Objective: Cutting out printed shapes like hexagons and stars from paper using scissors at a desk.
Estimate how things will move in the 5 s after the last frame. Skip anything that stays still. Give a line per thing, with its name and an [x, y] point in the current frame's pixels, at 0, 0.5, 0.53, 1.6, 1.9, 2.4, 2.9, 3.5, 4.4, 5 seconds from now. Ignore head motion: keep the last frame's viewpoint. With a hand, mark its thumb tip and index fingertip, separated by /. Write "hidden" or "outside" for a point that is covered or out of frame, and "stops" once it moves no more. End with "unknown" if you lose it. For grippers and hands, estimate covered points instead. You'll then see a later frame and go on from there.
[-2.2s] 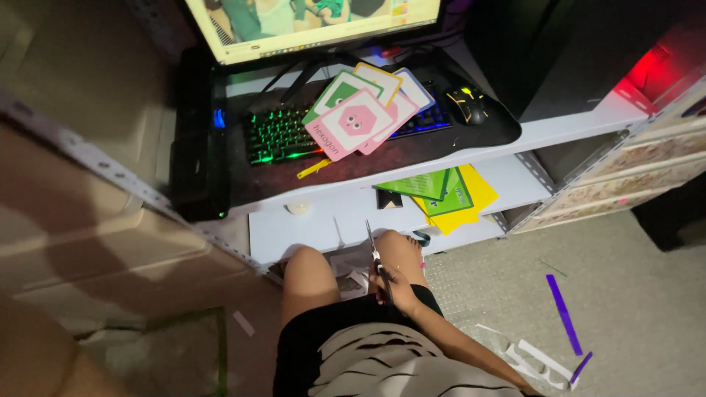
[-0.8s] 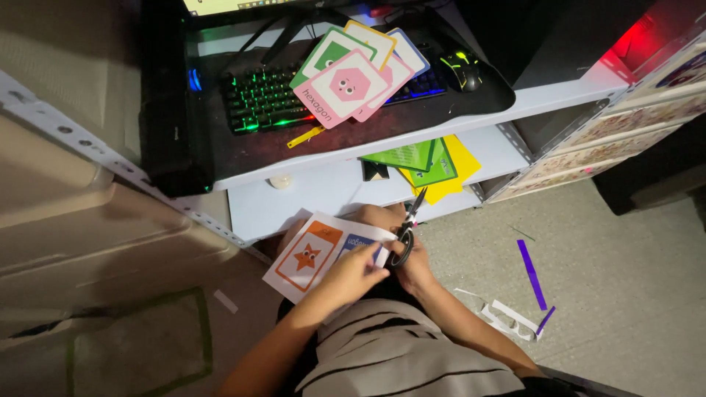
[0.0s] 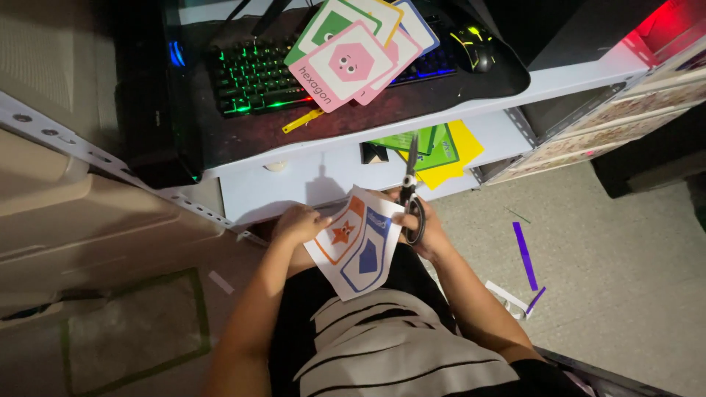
black-handled scissors: [409, 190] [446, 169] [450, 168] [376, 267] [362, 256] [377, 255] [378, 255] [386, 257] [363, 232] [341, 197]
paper sheet with orange star: [343, 235] [340, 217] [337, 217] [266, 189] [275, 197] [298, 201] [309, 204] [328, 212] [322, 218] [306, 199]
paper piece with blue pentagon: [371, 253] [385, 239] [388, 237] [328, 153] [319, 177] [351, 173] [390, 180] [417, 195] [371, 196] [343, 172]
left hand: [334, 219]/[322, 220] [327, 210]/[326, 201] [323, 210]/[321, 203] [238, 213]/[217, 199] [248, 220]/[231, 208] [277, 225]/[262, 211] [283, 228]/[268, 213] [305, 231]/[290, 211] [306, 229]/[295, 208] [293, 207]/[282, 188]
right hand: [388, 220]/[391, 196] [412, 202]/[416, 176] [418, 200]/[423, 173] [377, 300]/[359, 265] [362, 293]/[346, 265] [376, 277]/[362, 261] [373, 278]/[366, 269] [372, 271]/[369, 262] [352, 232]/[351, 236] [329, 198]/[329, 199]

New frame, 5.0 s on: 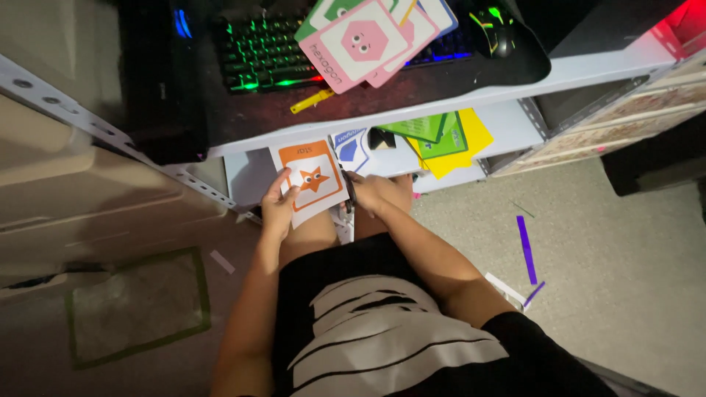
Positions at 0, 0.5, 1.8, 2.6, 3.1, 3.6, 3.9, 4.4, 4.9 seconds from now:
black-handled scissors: [345, 180] [343, 175] [382, 248] [377, 244] stops
paper sheet with orange star: [310, 180] [308, 175] [277, 165] [271, 160] [270, 158] [270, 157] [270, 157] [267, 158] [277, 168]
left hand: [297, 187]/[286, 167] [294, 180]/[284, 162] [284, 221]/[239, 187] [276, 224]/[230, 183] [275, 221]/[228, 178] [276, 221]/[228, 178] [275, 221]/[226, 178] [274, 220]/[224, 177] [295, 232]/[257, 192]
right hand: [333, 180]/[333, 181] [333, 177]/[334, 174] [392, 290]/[359, 241] [393, 290]/[364, 247] [391, 287]/[366, 249] [388, 286]/[366, 250] [385, 285]/[364, 250] [378, 283]/[360, 249] [372, 277]/[362, 251]

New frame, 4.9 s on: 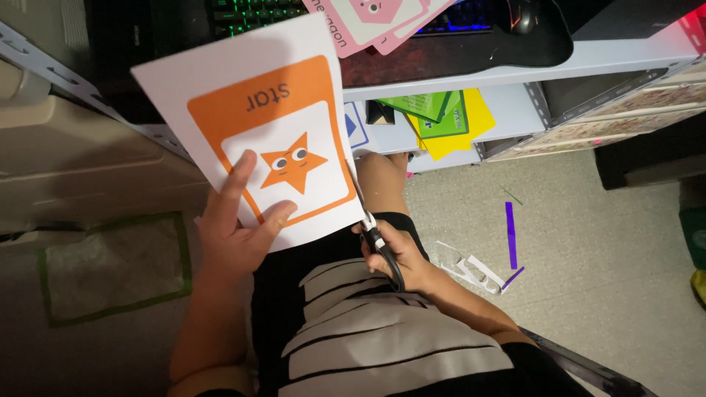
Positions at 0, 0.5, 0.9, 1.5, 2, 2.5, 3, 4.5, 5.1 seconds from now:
black-handled scissors: [372, 227] [371, 228] [376, 234] [377, 236] [384, 221] [383, 219] [382, 215] [391, 216] [391, 211]
paper sheet with orange star: [271, 137] [271, 138] [281, 146] [286, 149] [307, 160] [308, 163] [307, 163] [329, 192] [332, 197]
left hand: [288, 209]/[247, 162] [293, 210]/[249, 165] [296, 216]/[256, 169] [302, 220]/[261, 173] [316, 227]/[280, 179] [316, 229]/[280, 180] [315, 230]/[279, 181] [323, 234]/[299, 187] [324, 236]/[302, 190]
right hand: [367, 261]/[357, 233] [366, 256]/[356, 230] [365, 254]/[356, 226] [364, 251]/[355, 220] [369, 240]/[361, 212] [369, 241]/[361, 208] [369, 241]/[359, 208] [374, 240]/[364, 212] [376, 233]/[365, 206]

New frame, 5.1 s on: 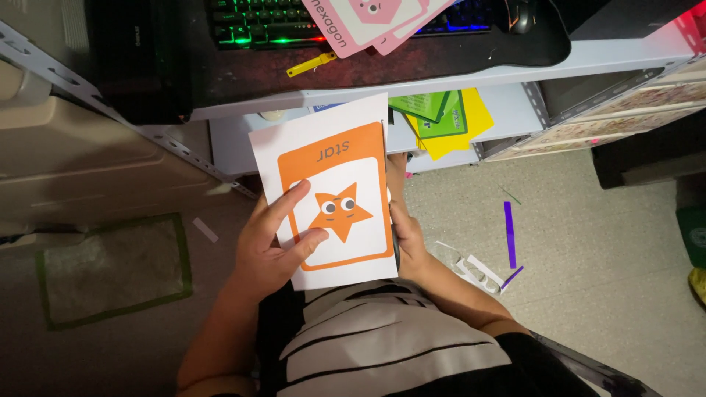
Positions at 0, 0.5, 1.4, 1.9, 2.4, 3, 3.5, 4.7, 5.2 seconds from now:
black-handled scissors: [390, 210] [390, 199] [396, 169] [420, 151] [371, 227] [373, 219] [372, 216] stops
paper sheet with orange star: [332, 196] [332, 199] [327, 241] [313, 178] [224, 142] [248, 167] stops
left hand: [324, 235]/[302, 190] [326, 240]/[303, 190] [293, 242]/[320, 176] [334, 206]/[324, 218] [274, 158]/[274, 177] [295, 184]/[297, 225] [292, 185]/[297, 225] [294, 189]/[293, 216] [293, 190]/[292, 214]
right hand: [377, 232]/[364, 205] [377, 223]/[368, 197] [372, 210]/[380, 164] [377, 182]/[405, 148] [386, 281]/[355, 233] [368, 195]/[370, 163] [346, 197]/[360, 155] [377, 262]/[350, 218] [374, 258]/[349, 219]

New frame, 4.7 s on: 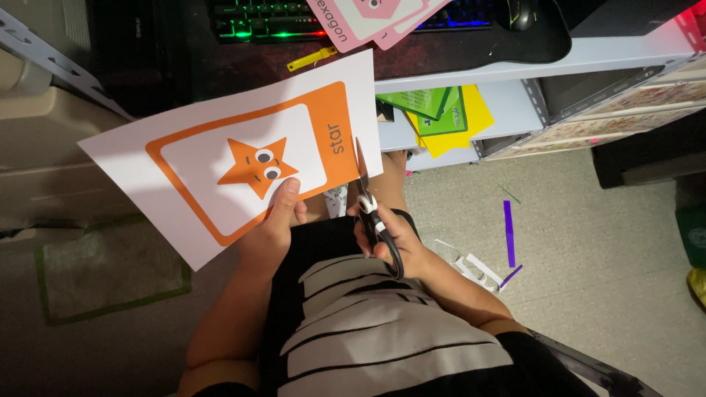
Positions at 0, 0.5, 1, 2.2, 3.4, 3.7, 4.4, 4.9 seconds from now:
black-handled scissors: [372, 211] [369, 210] [368, 209] [366, 208] [378, 208] [377, 207] [384, 204] [388, 199]
paper sheet with orange star: [250, 161] [249, 161] [248, 159] [251, 156] [278, 174] [279, 173] [291, 178] [294, 179]
left hand: [296, 182]/[295, 209] [295, 183]/[294, 207] [293, 181]/[295, 208] [296, 180]/[294, 208] [314, 192]/[307, 228] [315, 193]/[305, 224] [325, 197]/[316, 236] [325, 194]/[315, 235]
right hand: [379, 255]/[352, 212] [376, 252]/[350, 213] [372, 250]/[350, 214] [363, 243]/[352, 215] [364, 230]/[356, 204] [365, 230]/[355, 208] [367, 227]/[361, 191] [371, 223]/[368, 184]

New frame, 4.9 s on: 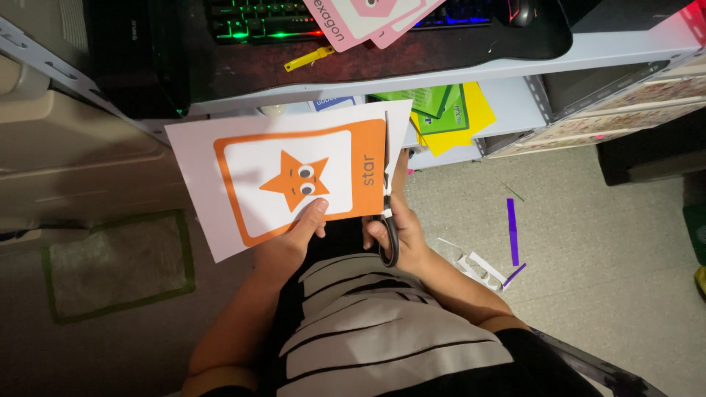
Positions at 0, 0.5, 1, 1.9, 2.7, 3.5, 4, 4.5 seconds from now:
black-handled scissors: [387, 200] [350, 213] [347, 227] [374, 223] stops
paper sheet with orange star: [292, 180] [224, 121] [195, 113] [266, 139] [268, 134] [265, 137] stops
left hand: [323, 195]/[314, 236] [230, 158]/[133, 155] [269, 169]/[202, 130] [295, 201]/[262, 154] [295, 197]/[264, 152] stops
right hand: [370, 224]/[367, 184] [351, 251]/[341, 226] [352, 261]/[337, 241] [385, 260]/[354, 224] stops

